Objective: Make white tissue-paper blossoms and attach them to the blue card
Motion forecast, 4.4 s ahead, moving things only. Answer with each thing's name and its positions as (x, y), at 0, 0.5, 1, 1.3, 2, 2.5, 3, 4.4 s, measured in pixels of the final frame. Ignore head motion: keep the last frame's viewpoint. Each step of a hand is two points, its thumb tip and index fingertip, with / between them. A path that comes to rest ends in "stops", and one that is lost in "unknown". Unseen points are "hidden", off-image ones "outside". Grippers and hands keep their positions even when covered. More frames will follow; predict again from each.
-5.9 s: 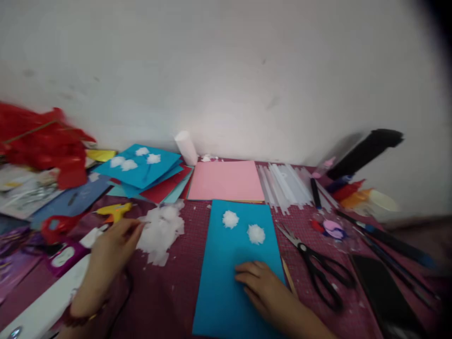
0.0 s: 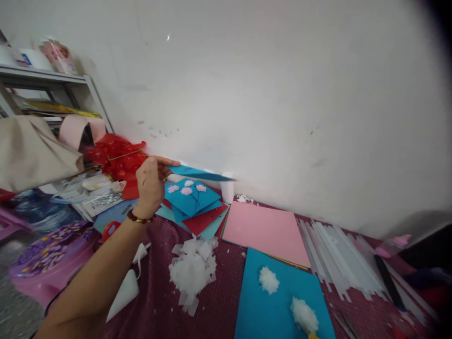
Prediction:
blue card with four white blossoms on a branch: (199, 173) (305, 197) (290, 223) (295, 232) (290, 231) stops
left hand: (156, 159)/(172, 164) (319, 222)/(333, 203) (337, 266)/(339, 261) (305, 254)/(303, 258) outside outside outside outside

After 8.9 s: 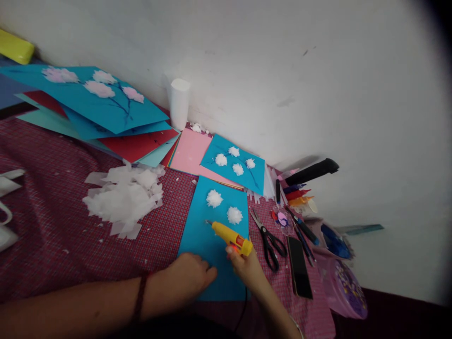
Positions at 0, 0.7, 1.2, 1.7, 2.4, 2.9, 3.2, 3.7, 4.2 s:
yellow hot glue gun: (232, 238) (233, 239) (229, 238) (229, 238) (231, 232) (231, 230) (231, 229) (217, 250) (203, 264)
left hand: (201, 281)/(205, 280) (202, 280)/(205, 280) (202, 281)/(205, 280) (202, 281)/(206, 281) (202, 281)/(206, 281) (206, 280)/(205, 281) (206, 278)/(205, 278) (203, 284)/(205, 283) (162, 324)/(185, 301)

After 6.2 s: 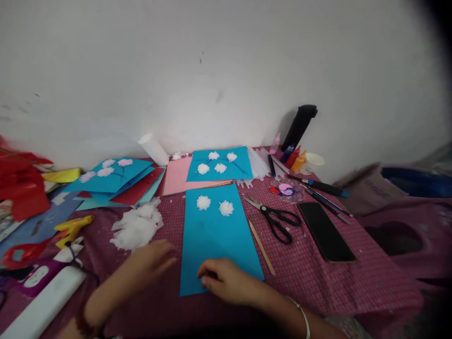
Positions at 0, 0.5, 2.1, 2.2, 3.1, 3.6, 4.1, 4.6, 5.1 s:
pointed wooden stick: (262, 248) (260, 241) hidden (226, 234) (226, 230) (226, 230) (227, 232) (225, 228) (226, 228)
left hand: (173, 256)/(173, 255) (208, 290)/(213, 292) (143, 211)/(142, 215) (150, 217)/(149, 218) (138, 215)/(137, 211) (137, 221)/(141, 227) (141, 212)/(143, 208) (127, 218)/(122, 223) (143, 226)/(140, 233)
right hand: (205, 280)/(196, 282) (271, 256)/(261, 245) unknown

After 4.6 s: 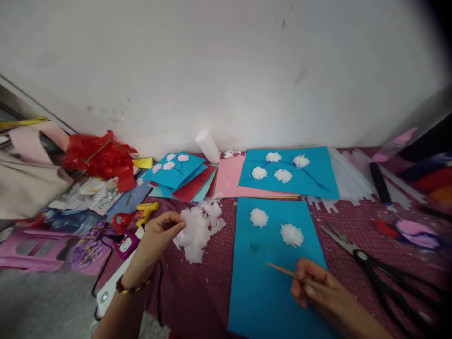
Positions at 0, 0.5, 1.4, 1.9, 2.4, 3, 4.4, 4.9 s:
pointed wooden stick: (299, 278) (300, 276) (290, 255) (276, 227) (269, 227) (265, 227) (274, 229) (274, 231)
small white tissue-paper piece: hidden (193, 232) (251, 229) (253, 237) (254, 238) (254, 242) stops
left hand: (185, 224)/(180, 227) (196, 231)/(193, 236) (247, 231)/(248, 236) (248, 238)/(252, 241) (251, 239)/(253, 243) (251, 238)/(254, 243) (195, 205)/(201, 199) (199, 199)/(201, 201)
right hand: (302, 282)/(299, 280) (301, 282)/(300, 275) (296, 251)/(290, 250) (276, 221)/(273, 224) (265, 225)/(262, 229) (264, 224)/(261, 229) (273, 226)/(268, 229) (273, 227)/(268, 231)

